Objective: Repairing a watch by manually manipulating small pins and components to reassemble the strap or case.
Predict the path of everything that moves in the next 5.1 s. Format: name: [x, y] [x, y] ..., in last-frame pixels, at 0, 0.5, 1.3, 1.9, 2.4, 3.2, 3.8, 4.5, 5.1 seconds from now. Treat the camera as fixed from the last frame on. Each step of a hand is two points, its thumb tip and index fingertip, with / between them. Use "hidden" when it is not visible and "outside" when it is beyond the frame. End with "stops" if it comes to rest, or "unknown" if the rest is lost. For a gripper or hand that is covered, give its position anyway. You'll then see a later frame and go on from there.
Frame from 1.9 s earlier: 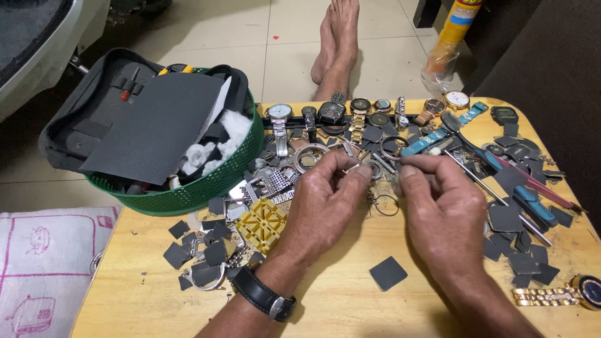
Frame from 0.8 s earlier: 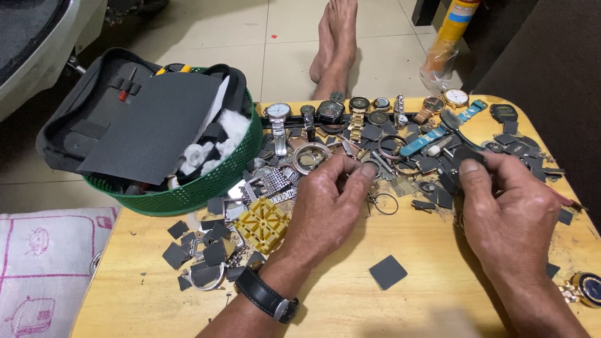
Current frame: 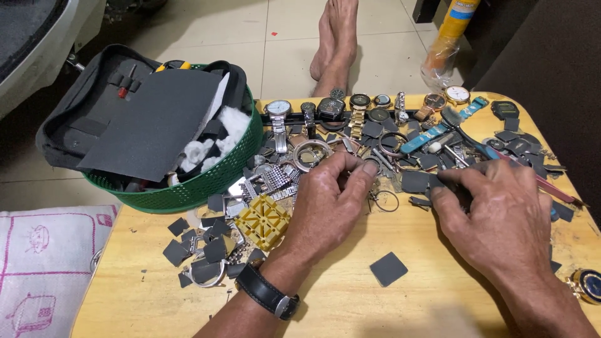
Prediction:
small silver metal watch part: hidden hidden [359, 159] [356, 180] [362, 180] [378, 178] [380, 181] [381, 181] [372, 176]
dark gray sandpaper square: [449, 183] [449, 165] [403, 181] [377, 188] [377, 170] [383, 175] [384, 174] [386, 175] [376, 174]
left hand: [369, 172]/[369, 182] [372, 171]/[371, 187] [362, 168]/[365, 182] [347, 161]/[354, 155] [360, 168]/[363, 164] [374, 186]/[379, 185] [375, 189]/[381, 191] [376, 192]/[381, 191] [371, 185]/[376, 187]
right hand: [437, 193]/[446, 179] [465, 161]/[459, 161] [412, 184]/[404, 166] [383, 189]/[380, 177] [387, 175]/[392, 159] [390, 177]/[387, 165] [390, 175]/[387, 162] [390, 173]/[387, 162] [385, 176]/[382, 164]

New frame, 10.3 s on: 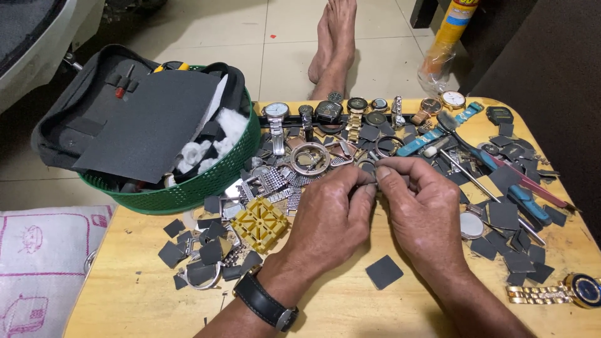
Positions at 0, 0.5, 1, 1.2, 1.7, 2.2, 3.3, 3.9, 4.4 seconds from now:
left hand: [369, 193]/[372, 198] [367, 188]/[371, 193] [364, 185]/[370, 187] [363, 183]/[367, 187] [365, 185]/[369, 186] [365, 188]/[370, 195] [366, 187]/[370, 188] [368, 190]/[371, 198] [363, 182]/[368, 184]

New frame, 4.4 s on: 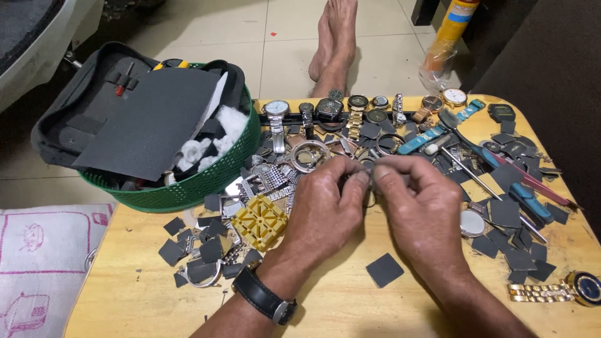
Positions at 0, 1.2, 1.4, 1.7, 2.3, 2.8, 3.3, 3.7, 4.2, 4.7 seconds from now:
small silver metal watch part: [369, 173] [374, 181] [374, 181] [373, 182] [374, 182] [376, 184] [372, 176] stops
left hand: [363, 180]/[369, 182] [368, 189]/[371, 195] [369, 188]/[373, 196] [368, 189]/[372, 196] [368, 189]/[371, 196] [370, 191]/[375, 198] [366, 183]/[371, 185] [367, 187]/[372, 193] stops

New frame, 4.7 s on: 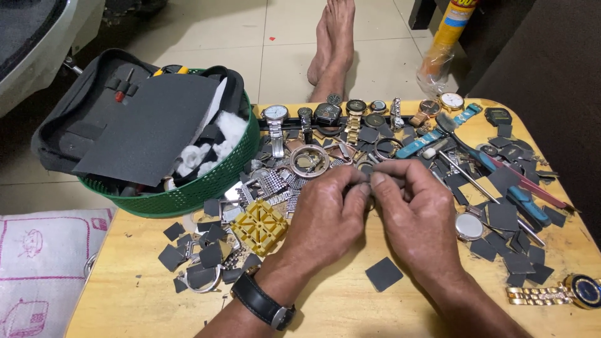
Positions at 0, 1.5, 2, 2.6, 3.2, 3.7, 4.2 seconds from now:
small silver metal watch part: [368, 184] [366, 180] [374, 184] [367, 182] [365, 180] [380, 183] [372, 186]
dark gray sandpaper square: [372, 180] [371, 180] [378, 178] [374, 180] [373, 180] [383, 174] [376, 178]
left hand: [365, 192]/[370, 197] [362, 181]/[365, 191] [369, 188]/[372, 200] [365, 182]/[370, 189] [360, 181]/[366, 187] [374, 190]/[378, 194] [368, 190]/[371, 194]
right hand: [377, 185]/[375, 175] [379, 181]/[381, 173] [382, 177]/[381, 170] [382, 179]/[381, 171] [380, 181]/[379, 173] [390, 173]/[383, 162] [383, 178]/[379, 168]

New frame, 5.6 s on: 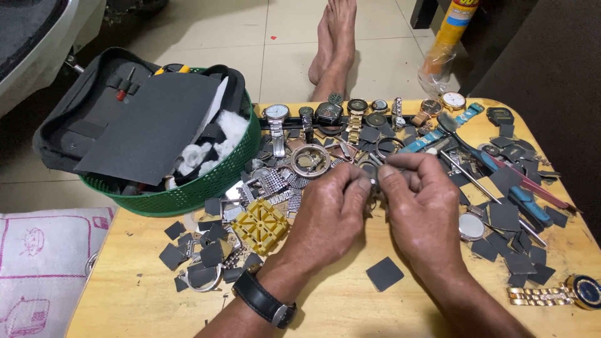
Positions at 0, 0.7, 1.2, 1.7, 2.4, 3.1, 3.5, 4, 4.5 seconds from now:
dark gray sandpaper square: [378, 177] [373, 179] [377, 176] [376, 178] [378, 175] [372, 173] [369, 174] stops
left hand: [368, 186]/[371, 194] [363, 184]/[367, 191] [367, 189]/[370, 195] [367, 189]/[370, 198] [366, 188]/[371, 198] [361, 185]/[364, 194] [352, 182]/[363, 185] stops

